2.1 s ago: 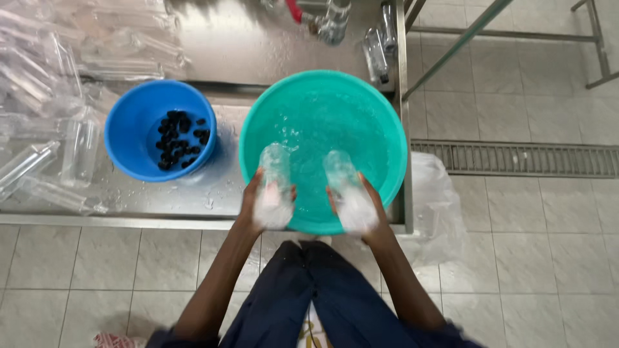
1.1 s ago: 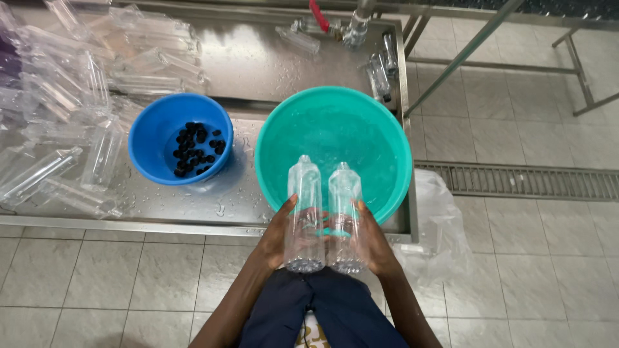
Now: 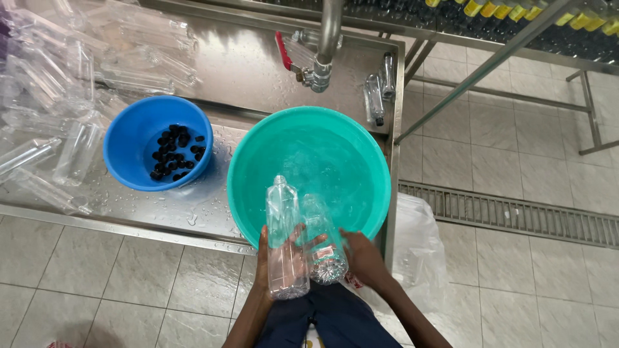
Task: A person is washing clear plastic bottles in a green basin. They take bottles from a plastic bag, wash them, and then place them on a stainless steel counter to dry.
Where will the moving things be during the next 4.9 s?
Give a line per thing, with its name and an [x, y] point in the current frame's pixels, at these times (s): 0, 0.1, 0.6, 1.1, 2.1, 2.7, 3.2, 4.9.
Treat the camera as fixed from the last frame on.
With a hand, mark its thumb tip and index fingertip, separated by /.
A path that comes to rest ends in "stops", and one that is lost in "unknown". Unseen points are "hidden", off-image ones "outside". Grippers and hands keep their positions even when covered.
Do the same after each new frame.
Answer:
clear plastic bottle: [285, 238] [280, 235] [272, 239] [279, 225] [270, 223] [255, 218] [236, 219] outside
clear plastic bottle: [322, 242] [318, 239] [314, 241] [321, 228] [311, 222] [297, 217] [276, 219] [2, 116]
green plastic basin: [309, 182] [309, 182] [312, 181] [317, 179] [313, 173] [306, 171] [302, 172] hidden
left hand: [265, 232]/[304, 230] [258, 231]/[300, 227] [245, 232]/[293, 228] [253, 215]/[299, 212] [239, 217]/[287, 205] [224, 212]/[276, 203] [202, 214]/[254, 204] outside
right hand: [339, 252]/[336, 234] [326, 273]/[319, 253] [340, 264]/[345, 267] [370, 242]/[372, 249] [374, 231]/[368, 230] [366, 226]/[357, 225] [361, 217]/[355, 213] unknown

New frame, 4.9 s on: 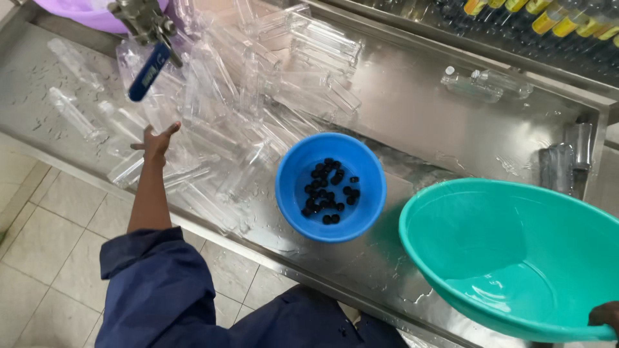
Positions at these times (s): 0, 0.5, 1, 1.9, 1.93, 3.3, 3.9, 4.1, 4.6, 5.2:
clear plastic bottle: [184, 130] [167, 128] [167, 128] [167, 128] [167, 128] hidden hidden hidden hidden hidden
green plastic basin: hidden hidden hidden [541, 252] [542, 254] [447, 237] [461, 249] stops
clear bottle with dark neck: hidden hidden hidden hidden hidden [564, 230] [564, 230] [564, 230] outside outside
left hand: [186, 121]/[151, 127] [156, 129]/[128, 129] [174, 230]/[148, 236] [199, 224]/[164, 222] [201, 221]/[164, 219] outside outside/[600, 244] [607, 287]/[554, 245] outside/[576, 237] outside/[581, 238]

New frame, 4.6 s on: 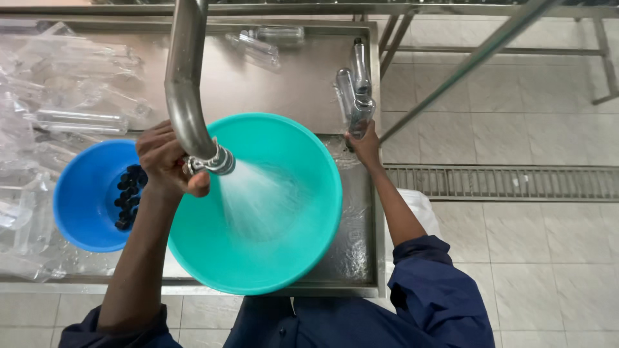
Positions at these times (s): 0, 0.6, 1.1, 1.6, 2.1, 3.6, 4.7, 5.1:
red tap lever: [191, 152] [196, 148] [203, 155] [195, 166] [196, 188] stops
clear bottle with dark neck: [361, 117] [395, 145] [402, 160] [425, 174] [427, 164] [363, 142] [352, 142] [352, 139]
left hand: [216, 191]/[199, 166] [228, 149]/[203, 165] [224, 140]/[216, 179] [217, 141]/[212, 185] [187, 234]/[159, 222] [218, 290]/[202, 280] stops
right hand: [341, 132]/[362, 116] [362, 141]/[392, 123] [368, 149]/[406, 131] [387, 156]/[428, 143] [383, 161]/[426, 137] [350, 146]/[356, 144] [347, 147]/[351, 139] [346, 147]/[351, 144]

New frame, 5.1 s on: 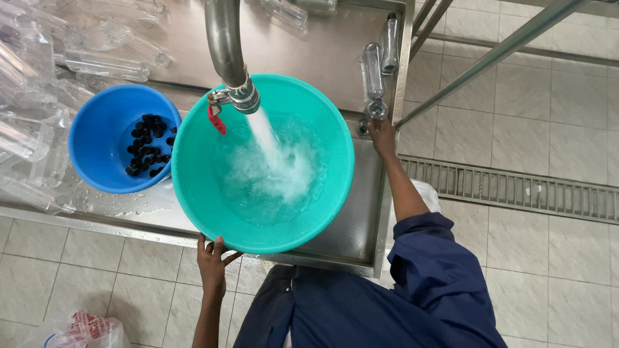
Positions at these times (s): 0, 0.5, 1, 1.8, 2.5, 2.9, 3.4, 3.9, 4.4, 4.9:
right hand: [365, 121]/[371, 119] [366, 121]/[370, 117] [367, 121]/[373, 118] [368, 120]/[374, 118] [368, 120]/[375, 113] [368, 120]/[374, 115] [369, 119]/[375, 115] [369, 116]/[378, 109] [371, 117]/[379, 106] [371, 114]/[376, 111]

